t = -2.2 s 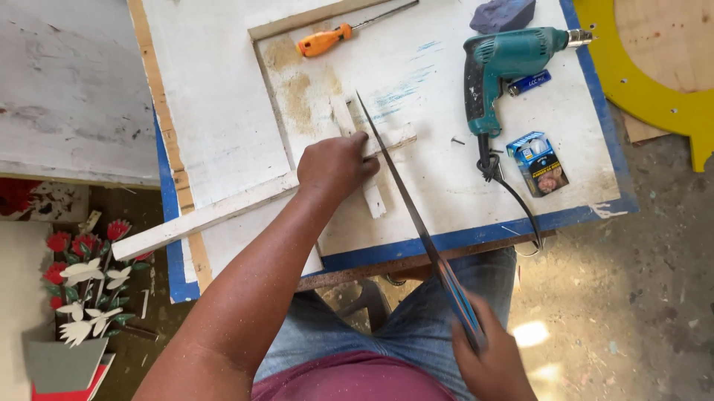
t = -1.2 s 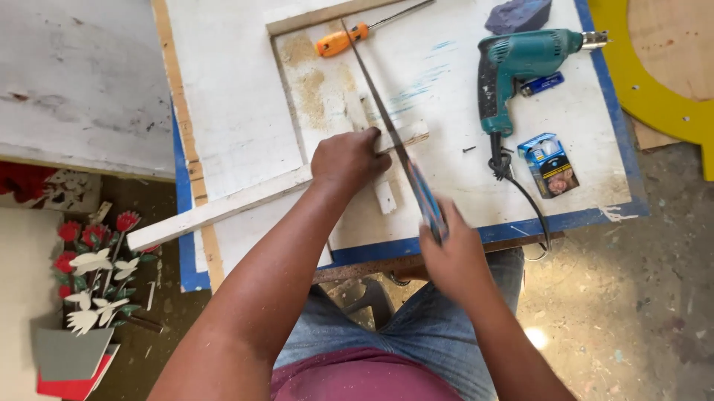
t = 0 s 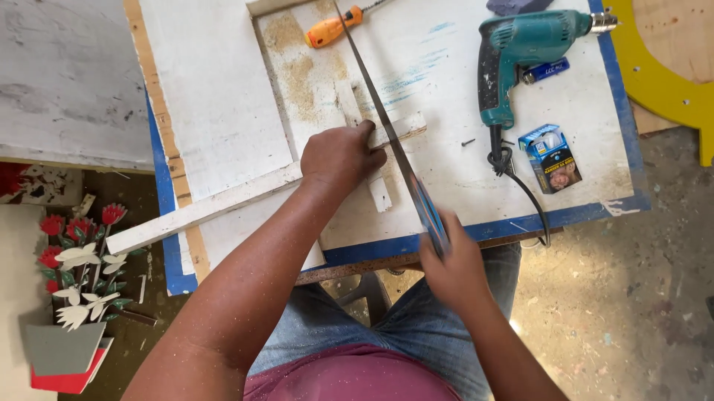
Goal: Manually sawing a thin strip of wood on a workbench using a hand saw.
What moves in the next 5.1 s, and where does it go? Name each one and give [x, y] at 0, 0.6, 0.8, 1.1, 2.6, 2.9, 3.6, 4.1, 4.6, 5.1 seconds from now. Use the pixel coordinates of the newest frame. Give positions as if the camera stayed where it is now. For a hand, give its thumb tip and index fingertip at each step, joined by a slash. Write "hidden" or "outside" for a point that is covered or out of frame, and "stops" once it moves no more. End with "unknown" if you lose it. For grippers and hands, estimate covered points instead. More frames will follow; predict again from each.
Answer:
hand saw with blue and orange handle: [396, 145] [423, 213] [385, 119] [442, 257] [439, 255] [379, 114] [386, 129] [441, 255] [438, 239] [382, 117]
right hand: [422, 239]/[422, 218] [453, 303]/[451, 272] [413, 214]/[413, 190] [471, 346]/[476, 313] [463, 348]/[468, 319] [408, 208]/[408, 179] [415, 225]/[417, 202] [468, 341]/[475, 314] [464, 334]/[469, 302] [410, 202]/[409, 181]

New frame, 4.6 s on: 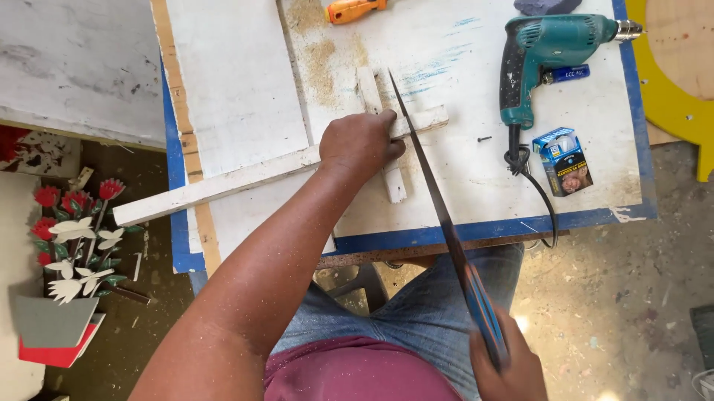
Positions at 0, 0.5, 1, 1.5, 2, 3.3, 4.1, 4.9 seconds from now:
hand saw with blue and orange handle: [451, 232] [408, 104] [434, 197] [407, 107] [447, 239] [449, 243] [463, 272] [449, 242]
left hand: [397, 144]/[382, 136] [396, 142]/[382, 132] [394, 144]/[380, 131] [402, 146]/[386, 120] [394, 145]/[376, 138] stops
right hand: [472, 326]/[478, 296] [429, 192]/[428, 171] [457, 289]/[457, 261] [423, 209]/[437, 169] [467, 330]/[477, 294] [470, 338]/[476, 302] [489, 370]/[500, 333] [474, 339]/[478, 305]

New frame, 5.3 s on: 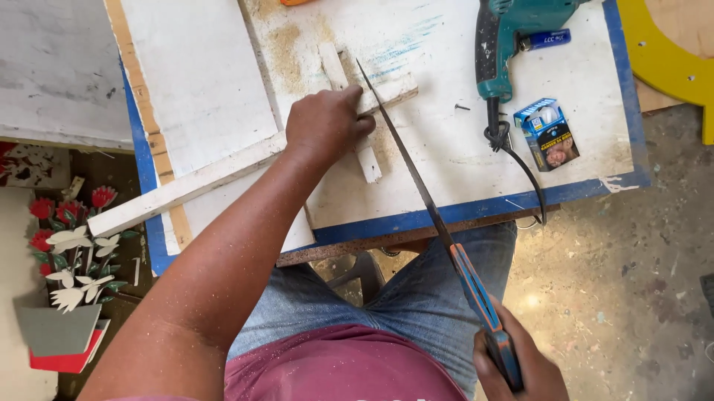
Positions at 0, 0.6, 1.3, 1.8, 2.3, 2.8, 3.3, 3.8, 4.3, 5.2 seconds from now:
hand saw with blue and orange handle: [436, 217] [425, 219] [430, 236] [416, 200] [375, 101] [428, 228] [380, 104] [430, 230] [418, 216] [432, 241]
left hand: [365, 122]/[347, 118] [374, 135]/[353, 124] [371, 134]/[352, 129] [368, 136]/[351, 130] [374, 138]/[361, 113] [371, 136]/[362, 112] [374, 137]/[361, 112] [365, 134]/[349, 129] stops
right hand: [478, 351]/[492, 300] [445, 307]/[456, 266] [443, 295]/[453, 252] [440, 299]/[447, 256] [409, 210]/[409, 167] [445, 328]/[457, 281] [402, 211]/[419, 172] [454, 323]/[463, 285] [444, 318]/[452, 275] [460, 341]/[471, 301]

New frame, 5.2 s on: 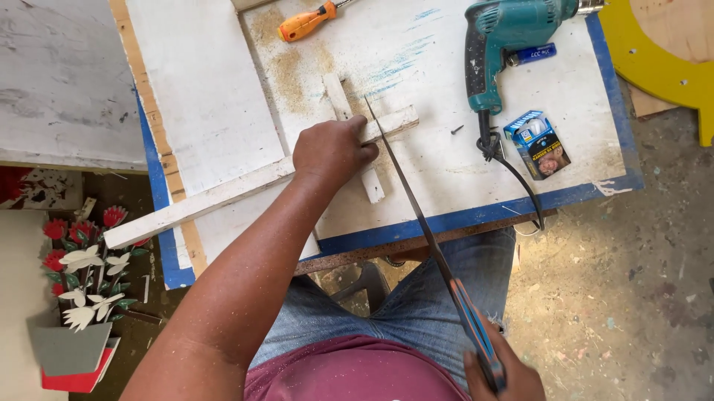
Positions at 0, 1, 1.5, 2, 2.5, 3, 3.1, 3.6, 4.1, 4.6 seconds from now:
hand saw with blue and orange handle: [435, 247] [371, 105] [427, 232] [431, 241] [370, 104] [422, 224] [399, 165] [443, 260] [405, 175] [384, 125]
left hand: [369, 149]/[352, 145] [375, 149]/[362, 126] [370, 149]/[352, 145] [370, 151]/[353, 146] [376, 155]/[363, 130] [377, 158]/[359, 152] [377, 158]/[360, 152] [378, 155]/[362, 149] [376, 157]/[366, 138] [379, 156]/[365, 145]
right hand: [466, 344]/[475, 304] [403, 212]/[408, 173] [457, 326]/[464, 288] [459, 336]/[465, 295] [404, 201]/[409, 164] [443, 315]/[455, 278] [420, 255]/[430, 218] [468, 365]/[477, 326] [435, 279]/[443, 243] [413, 224]/[422, 198]

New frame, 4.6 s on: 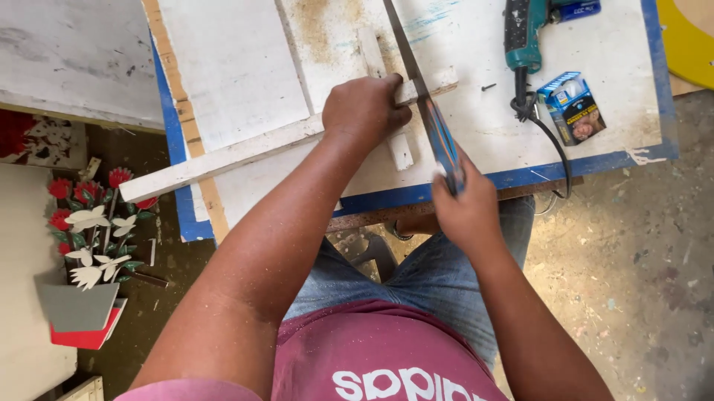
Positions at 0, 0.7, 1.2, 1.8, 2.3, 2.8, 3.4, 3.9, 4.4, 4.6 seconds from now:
hand saw with blue and orange handle: [416, 76] [416, 74] [461, 207] [473, 234] [427, 116] [409, 73] [434, 135] [466, 233] [417, 88] [416, 85]
left hand: [406, 112]/[391, 101] [407, 113]/[398, 85] [400, 104]/[386, 101] [399, 107]/[383, 103] [400, 108]/[389, 89] [397, 108]/[382, 99] [399, 107]/[385, 96] [399, 107]/[392, 84] [399, 108]/[389, 83] [400, 113]/[389, 72]
right hand: [440, 182]/[449, 157] [439, 187]/[450, 158] [485, 310]/[497, 280] [496, 327]/[508, 292] [449, 220]/[457, 185] [435, 180]/[449, 145] [457, 235]/[464, 196] [480, 334]/[496, 292] [440, 190]/[449, 151] [439, 190]/[448, 151]

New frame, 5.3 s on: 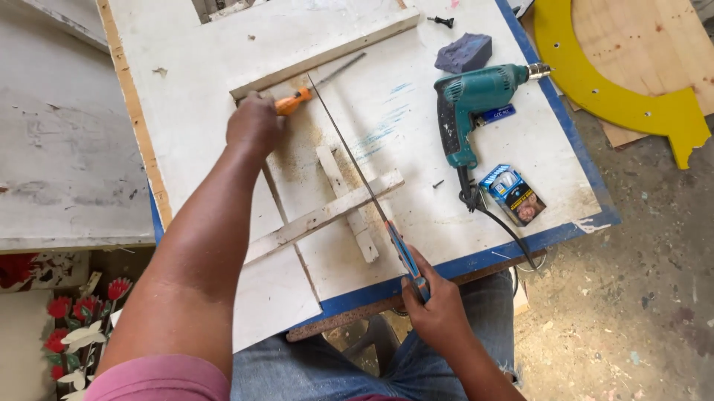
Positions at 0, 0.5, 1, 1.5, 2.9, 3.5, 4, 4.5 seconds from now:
hand saw with blue and orange handle: [374, 198] [377, 205] [374, 204] [372, 198] [402, 246] [438, 304] [411, 261] [365, 183]
orange-handled screwdriver: [301, 96] [306, 8] [417, 53] [373, 54] [373, 54] [373, 54] hidden hidden
left hand: [284, 117]/[272, 119] [309, 42]/[307, 45] [413, 49]/[402, 65] [354, 186]/[340, 197] [348, 186]/[338, 196] [351, 186]/[341, 196] stops
right hand: [402, 281]/[407, 243] [403, 284]/[407, 248] [402, 286]/[406, 246] [401, 280]/[409, 242] [439, 345]/[443, 305] [473, 383]/[476, 352] [444, 358]/[448, 319] [402, 272]/[406, 235]

